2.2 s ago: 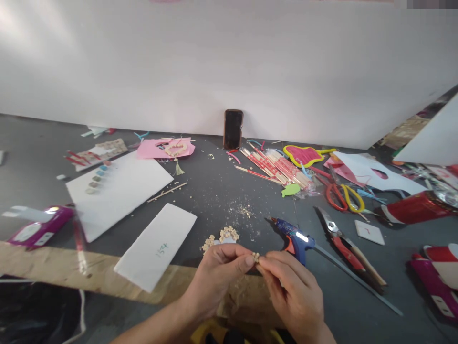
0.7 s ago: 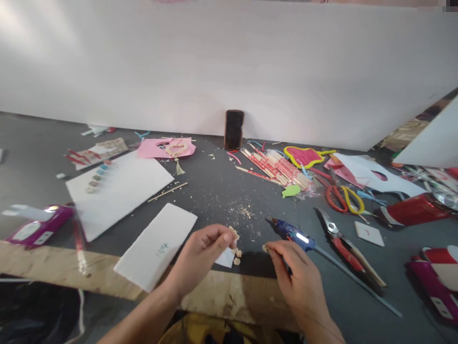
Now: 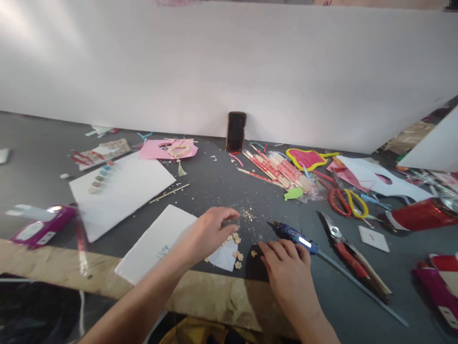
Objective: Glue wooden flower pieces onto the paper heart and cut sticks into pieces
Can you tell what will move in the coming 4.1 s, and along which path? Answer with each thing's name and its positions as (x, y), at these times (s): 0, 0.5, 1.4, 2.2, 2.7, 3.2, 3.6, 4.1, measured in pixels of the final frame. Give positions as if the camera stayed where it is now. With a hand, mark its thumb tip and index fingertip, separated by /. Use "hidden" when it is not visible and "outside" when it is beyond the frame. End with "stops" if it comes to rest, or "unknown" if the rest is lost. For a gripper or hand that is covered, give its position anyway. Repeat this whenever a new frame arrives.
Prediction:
blue hot glue gun: (296, 238) (296, 238) (297, 240) (307, 262) (303, 266) (302, 266) (305, 267) (299, 238)
left hand: (235, 223)/(239, 218) (249, 214)/(252, 220) (254, 231)/(256, 232) (253, 234)/(252, 232) (253, 233)/(252, 230) (253, 234)/(253, 231) (251, 232)/(250, 231) (241, 236)/(240, 234)
right hand: (269, 254)/(259, 245) (313, 264)/(309, 251) (298, 257)/(306, 246) (305, 277)/(290, 272) (299, 281)/(283, 278) (297, 282)/(284, 282) (303, 280)/(287, 278) (306, 248)/(311, 262)

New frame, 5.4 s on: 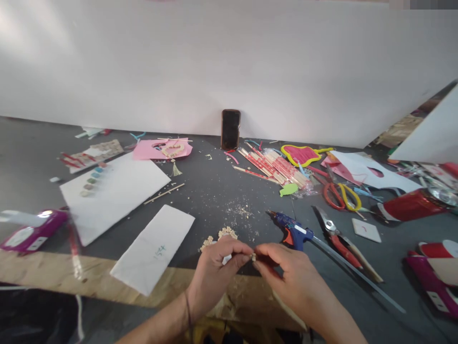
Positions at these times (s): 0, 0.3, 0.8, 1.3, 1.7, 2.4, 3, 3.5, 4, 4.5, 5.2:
small wooden flower: (253, 257) (254, 258) (253, 259) (259, 260) (255, 268) (255, 271) (254, 269) (260, 221) (255, 221) (244, 232) (243, 212)
left hand: (248, 253)/(255, 257) (249, 254)/(257, 260) (246, 256)/(250, 261) (249, 256)/(252, 261) (257, 265)/(254, 270) (257, 268)/(251, 271) (254, 267)/(255, 265) (256, 226)/(258, 222) (217, 210)/(222, 200) (191, 217)/(197, 200) (240, 212)/(244, 213)
right hand: (258, 259)/(251, 258) (256, 259)/(249, 255) (256, 262)/(252, 261) (263, 264)/(258, 260) (260, 269)/(255, 268) (258, 274)/(253, 269) (258, 272)/(250, 264) (264, 229)/(255, 218) (257, 226)/(253, 219) (245, 235)/(242, 230) (246, 215)/(242, 209)

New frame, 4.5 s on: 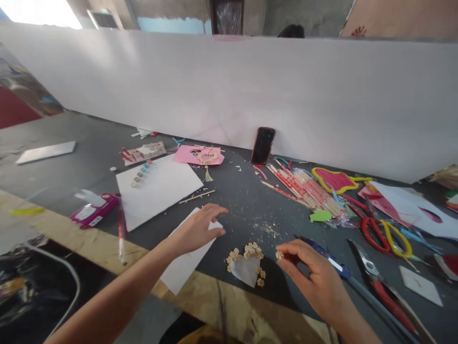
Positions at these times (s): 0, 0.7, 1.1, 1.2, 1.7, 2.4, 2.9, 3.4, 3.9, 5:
small wooden flower: (279, 255) (278, 233) (276, 235) (275, 237) (272, 236) (274, 238) stops
left hand: (224, 227)/(231, 212) (278, 233)/(278, 234) (278, 239)/(276, 240) (277, 239)/(275, 240) (273, 238)/(273, 241) stops
right hand: (281, 259)/(276, 252) (280, 237)/(277, 229) (279, 241)/(275, 232) (278, 241)/(273, 232) (274, 242)/(271, 230) (276, 242)/(273, 235) stops

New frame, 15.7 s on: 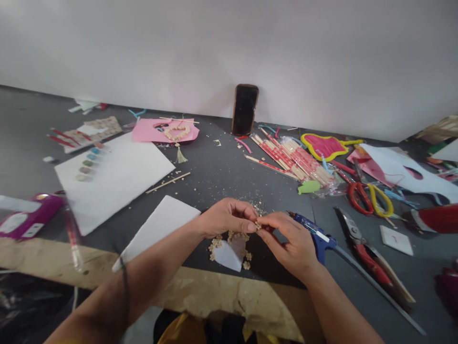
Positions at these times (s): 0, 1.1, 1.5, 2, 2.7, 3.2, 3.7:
small wooden flower: (258, 226) (234, 264) hidden hidden hidden hidden hidden
left hand: (258, 227)/(255, 226) (205, 167)/(206, 158) (206, 173)/(208, 169) (208, 174)/(208, 171) (210, 175)/(212, 172) stops
right hand: (261, 230)/(257, 222) (240, 266)/(233, 260) (223, 258)/(218, 254) (228, 259)/(227, 252) (221, 251)/(217, 247) (217, 262)/(213, 259) (214, 263)/(214, 257)

